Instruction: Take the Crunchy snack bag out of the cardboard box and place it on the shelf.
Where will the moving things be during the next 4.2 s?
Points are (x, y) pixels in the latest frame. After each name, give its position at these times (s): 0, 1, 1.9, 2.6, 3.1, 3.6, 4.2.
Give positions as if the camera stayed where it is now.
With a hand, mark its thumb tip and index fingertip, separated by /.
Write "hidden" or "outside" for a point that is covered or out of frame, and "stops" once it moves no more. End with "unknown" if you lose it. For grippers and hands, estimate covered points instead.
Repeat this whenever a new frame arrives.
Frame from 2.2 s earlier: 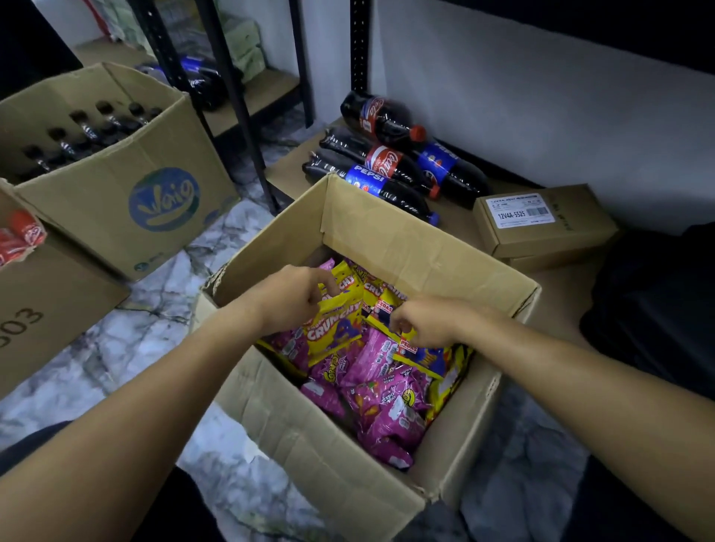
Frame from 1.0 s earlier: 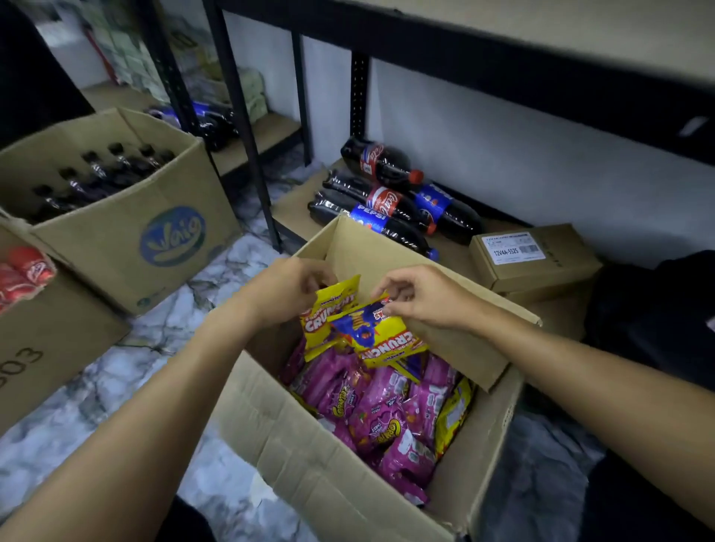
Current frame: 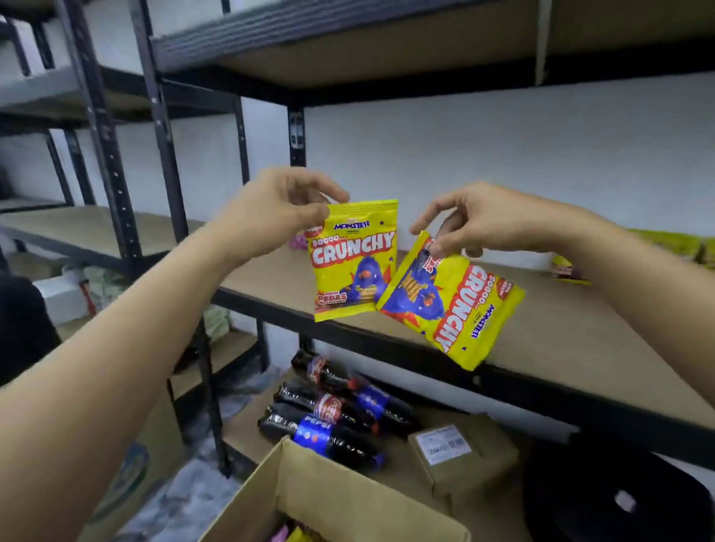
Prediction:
yellow Crunchy snack bag: (354, 260) (461, 300) (460, 300) (538, 271) (594, 261) (589, 262) (598, 271)
yellow Crunchy snack bag: (450, 302) (540, 326) (548, 328) (668, 277) (686, 281) (663, 282) (644, 278)
left hand: (329, 207)/(343, 203) (433, 284)/(442, 278) (431, 286)/(439, 276) (518, 229)/(541, 220) (576, 219)/(592, 214) (571, 231)/(580, 223) (592, 285)/(606, 254)
right hand: (429, 250)/(418, 237) (574, 320)/(590, 325) (571, 314)/(567, 315) (684, 237)/(689, 213) (661, 246)/(646, 235) (655, 246)/(646, 239) (642, 299)/(636, 266)

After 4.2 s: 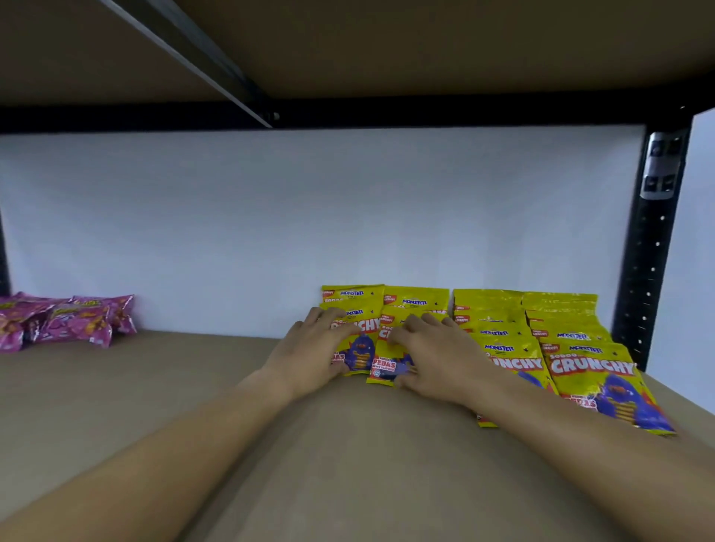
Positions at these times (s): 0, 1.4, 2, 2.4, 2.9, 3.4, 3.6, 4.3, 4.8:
yellow Crunchy snack bag: (355, 341) (358, 339) (333, 333) stops
yellow Crunchy snack bag: (397, 345) (407, 343) (420, 336) stops
left hand: (349, 360)/(361, 320) (340, 345)/(359, 327) (287, 366)/(304, 346) outside outside outside outside outside unknown
right hand: (393, 374)/(387, 332) (404, 356)/(396, 322) (331, 368)/(333, 343) outside/(31, 421) outside outside outside outside unknown

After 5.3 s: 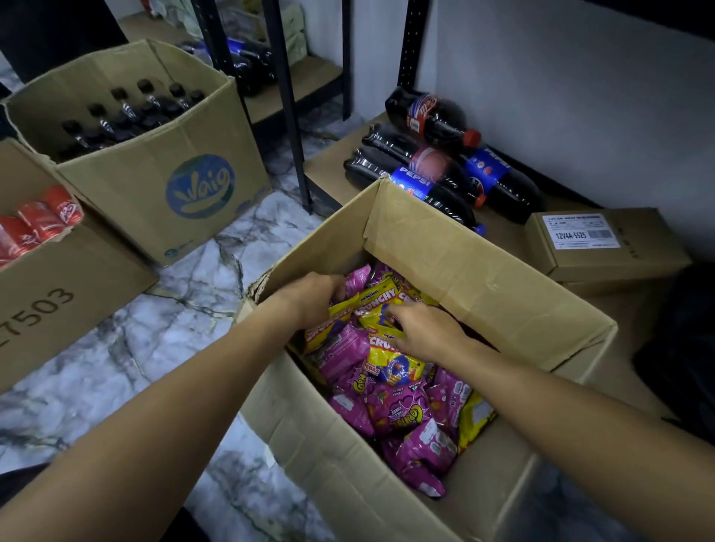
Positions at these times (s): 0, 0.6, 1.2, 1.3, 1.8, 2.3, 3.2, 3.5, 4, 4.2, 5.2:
yellow Crunchy snack bag: (347, 310) (352, 305) (362, 206) (373, 157) hidden hidden outside outside outside outside outside
yellow Crunchy snack bag: (393, 355) (401, 343) (491, 234) (524, 188) hidden hidden outside hidden outside outside outside
left hand: (320, 304)/(338, 301) (331, 293)/(355, 288) (340, 168)/(376, 160) (352, 112)/(394, 103) unknown
right hand: (391, 339)/(384, 310) (403, 326)/(387, 310) (469, 206)/(444, 179) (493, 156)/(463, 129) unknown

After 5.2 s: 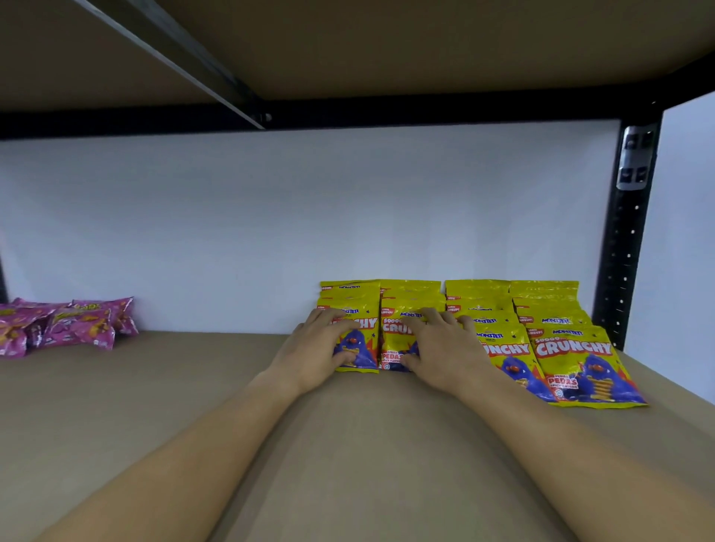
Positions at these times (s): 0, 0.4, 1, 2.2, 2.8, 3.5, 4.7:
yellow Crunchy snack bag: (354, 339) (354, 340) (346, 318) stops
yellow Crunchy snack bag: (402, 340) (402, 339) (408, 324) stops
left hand: (356, 351)/(359, 317) (354, 348)/(356, 316) (171, 382)/(191, 348) outside outside outside outside
right hand: (397, 351)/(402, 312) (396, 344)/(399, 311) (245, 376)/(252, 343) outside outside outside outside

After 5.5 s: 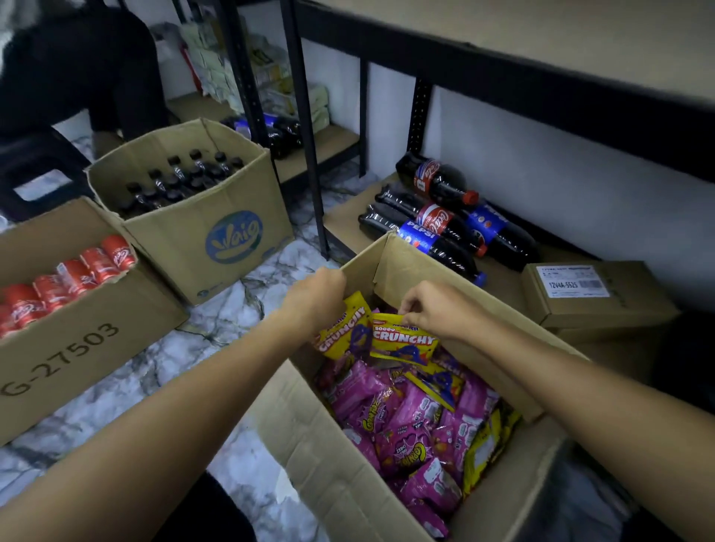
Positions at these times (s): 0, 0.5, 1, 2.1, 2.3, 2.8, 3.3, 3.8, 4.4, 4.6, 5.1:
yellow Crunchy snack bag: (344, 327) (373, 219) outside outside outside outside outside outside outside outside hidden
yellow Crunchy snack bag: (402, 339) (456, 250) outside outside outside outside outside outside outside outside hidden
left hand: (333, 295)/(333, 297) (370, 175)/(385, 182) outside outside outside outside outside outside outside outside (401, 159)/(420, 143)
right hand: (400, 321)/(401, 320) (457, 202)/(457, 201) outside outside outside outside outside outside outside outside (478, 191)/(458, 157)

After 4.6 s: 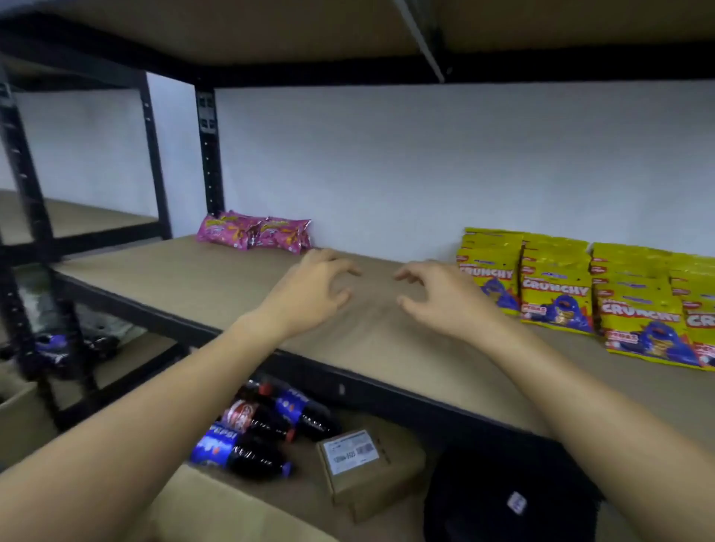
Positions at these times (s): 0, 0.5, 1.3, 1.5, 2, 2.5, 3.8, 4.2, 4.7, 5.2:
yellow Crunchy snack bag: hidden hidden hidden hidden outside outside outside (47, 516) (171, 303) (334, 320)
yellow Crunchy snack bag: hidden outside outside outside outside outside outside (180, 473) (291, 315) (428, 339)
left hand: (348, 292)/(358, 275) (90, 425)/(111, 406) outside outside outside outside outside (74, 460)/(93, 450) (189, 246)/(206, 239) (335, 284)/(351, 280)
right hand: (399, 300)/(395, 278) (122, 457)/(113, 428) outside outside outside outside (185, 539)/(169, 538) (183, 421)/(165, 424) (286, 244)/(269, 251) (435, 280)/(420, 283)

